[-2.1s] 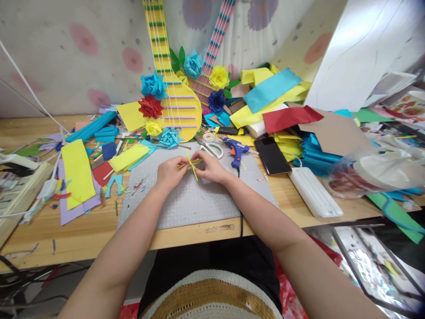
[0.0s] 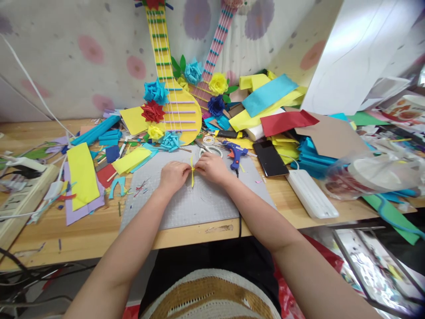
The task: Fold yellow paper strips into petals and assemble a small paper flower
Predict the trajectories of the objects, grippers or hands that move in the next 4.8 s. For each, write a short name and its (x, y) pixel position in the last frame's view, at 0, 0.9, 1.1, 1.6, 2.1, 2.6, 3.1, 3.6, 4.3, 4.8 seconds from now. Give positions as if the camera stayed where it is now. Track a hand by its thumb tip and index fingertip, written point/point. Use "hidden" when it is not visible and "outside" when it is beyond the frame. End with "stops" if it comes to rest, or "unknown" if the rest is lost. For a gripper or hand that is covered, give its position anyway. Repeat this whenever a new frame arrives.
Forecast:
yellow paper strip flower: (193, 170) (191, 165) (189, 164) (185, 159) (188, 162) (190, 158) (190, 158) (195, 159) (187, 162) (183, 162)
blue hot glue gun: (236, 152) (236, 152) (236, 152) (236, 152) (235, 147) (255, 134) (239, 139) (235, 145) (231, 147) (231, 147)
thin pale stick: hidden hidden hidden hidden hidden hidden (202, 118) (177, 164) (222, 162) (222, 162)
left hand: (189, 170)/(190, 170) (182, 167)/(183, 166) (178, 167)/(179, 166) (173, 163)/(174, 162) (193, 145)/(196, 143) (228, 147)/(230, 147) (195, 127)/(194, 128) (194, 162)/(194, 159) (178, 167)/(178, 160) (187, 173)/(179, 163)
right hand: (196, 168)/(196, 170) (198, 165)/(197, 166) (198, 165)/(196, 165) (209, 158)/(208, 154) (234, 155)/(244, 143) (252, 144)/(266, 133) (237, 147)/(248, 134) (216, 157)/(215, 140) (193, 158)/(194, 161) (193, 165)/(189, 162)

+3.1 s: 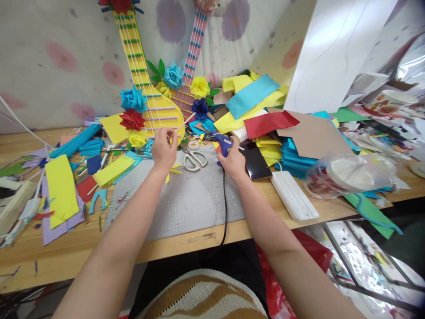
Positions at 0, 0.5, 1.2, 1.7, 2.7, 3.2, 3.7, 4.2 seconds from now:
yellow paper strip flower: (172, 170) (175, 169) (166, 174) stops
blue hot glue gun: (224, 143) (219, 150) (216, 152) stops
thin pale stick: (182, 126) (160, 174) (206, 170) stops
left hand: (175, 136)/(174, 136) (177, 170)/(178, 167) (161, 176)/(160, 169) (172, 182)/(162, 171) (168, 180)/(171, 176) stops
right hand: (221, 153)/(231, 138) (198, 165)/(197, 147) (176, 166)/(178, 168) (176, 174)/(173, 171) (177, 176)/(173, 177) (172, 178)/(172, 178) (174, 176)/(171, 177) (173, 182)/(172, 179)

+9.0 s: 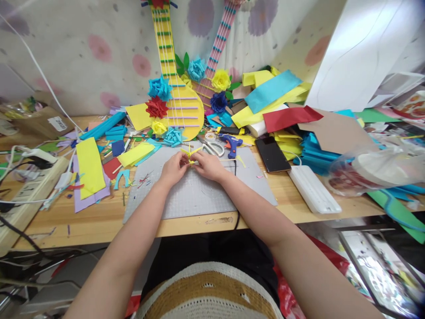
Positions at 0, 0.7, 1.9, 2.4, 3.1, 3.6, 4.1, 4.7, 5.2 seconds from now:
right hand: (193, 165)/(191, 161) (195, 164)/(194, 162) (195, 163)/(193, 164) (195, 164)/(194, 164) (197, 163)/(195, 164) (197, 159)/(195, 160) (195, 157)/(194, 158) (195, 160)/(194, 160) (195, 162)/(194, 162)

